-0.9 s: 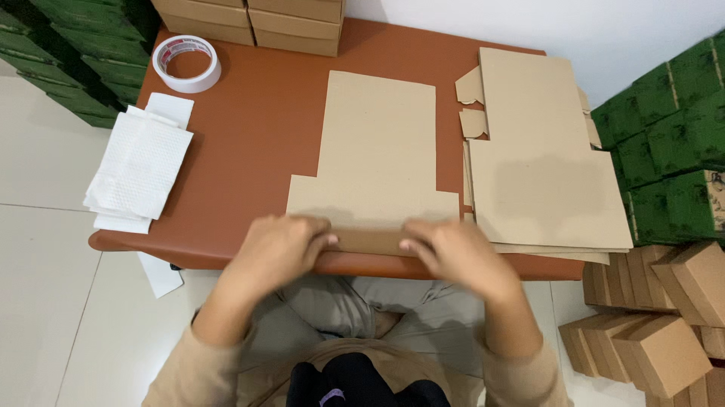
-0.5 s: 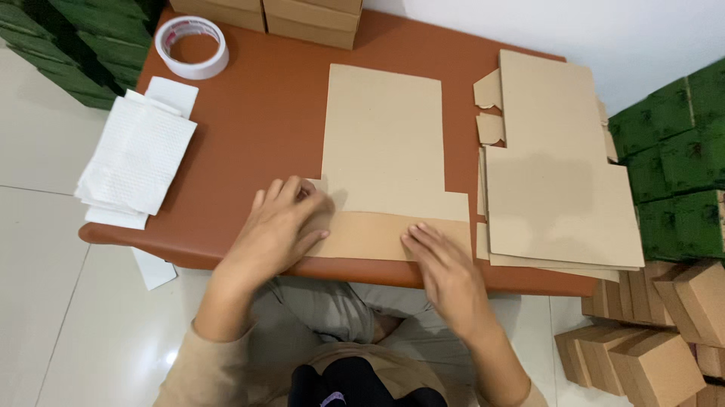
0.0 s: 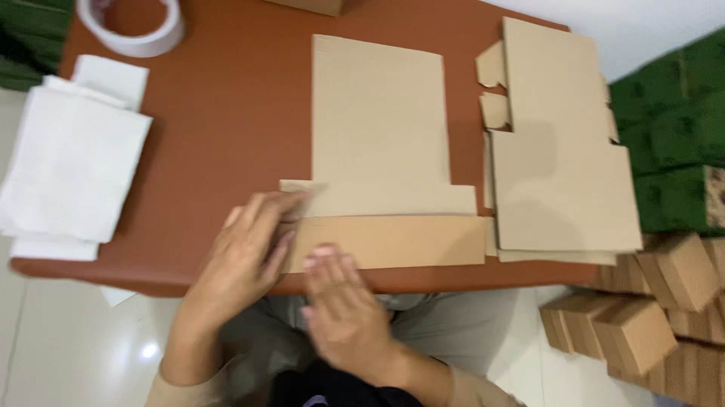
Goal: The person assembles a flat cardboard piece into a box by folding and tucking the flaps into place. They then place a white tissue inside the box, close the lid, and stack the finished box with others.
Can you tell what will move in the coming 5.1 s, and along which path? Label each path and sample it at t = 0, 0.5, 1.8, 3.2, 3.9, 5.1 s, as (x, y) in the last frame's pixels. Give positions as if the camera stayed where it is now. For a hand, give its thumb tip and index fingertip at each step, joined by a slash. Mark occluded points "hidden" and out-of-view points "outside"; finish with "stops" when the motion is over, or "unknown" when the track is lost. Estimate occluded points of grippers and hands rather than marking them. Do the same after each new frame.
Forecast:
flat T-shaped cardboard box blank: (381, 166) (381, 168) (385, 185) (353, 172) stops
left hand: (290, 235)/(306, 203) (282, 247)/(326, 231) (324, 310)/(334, 213) (285, 223)/(314, 196) (271, 215)/(287, 178) (266, 210)/(278, 168)
right hand: (308, 306)/(309, 265) (429, 284)/(429, 251) (408, 296)/(425, 233) (431, 227)/(409, 198) (320, 281)/(310, 240) (369, 251)/(352, 216)

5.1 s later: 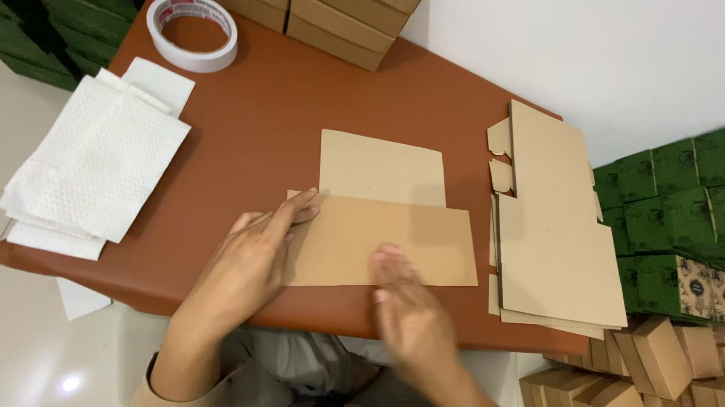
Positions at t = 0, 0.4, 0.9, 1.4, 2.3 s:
flat T-shaped cardboard box blank: (381, 218) (383, 219) (399, 260) (371, 220) (406, 232)
left hand: (294, 239)/(314, 199) (336, 297)/(342, 223) (356, 353)/(348, 264) (265, 240)/(248, 254) (355, 313)/(361, 241)
right hand: (385, 294)/(373, 257) (420, 240)/(414, 198) (417, 344)/(396, 301) (430, 362)/(444, 290) (441, 322)/(436, 313)

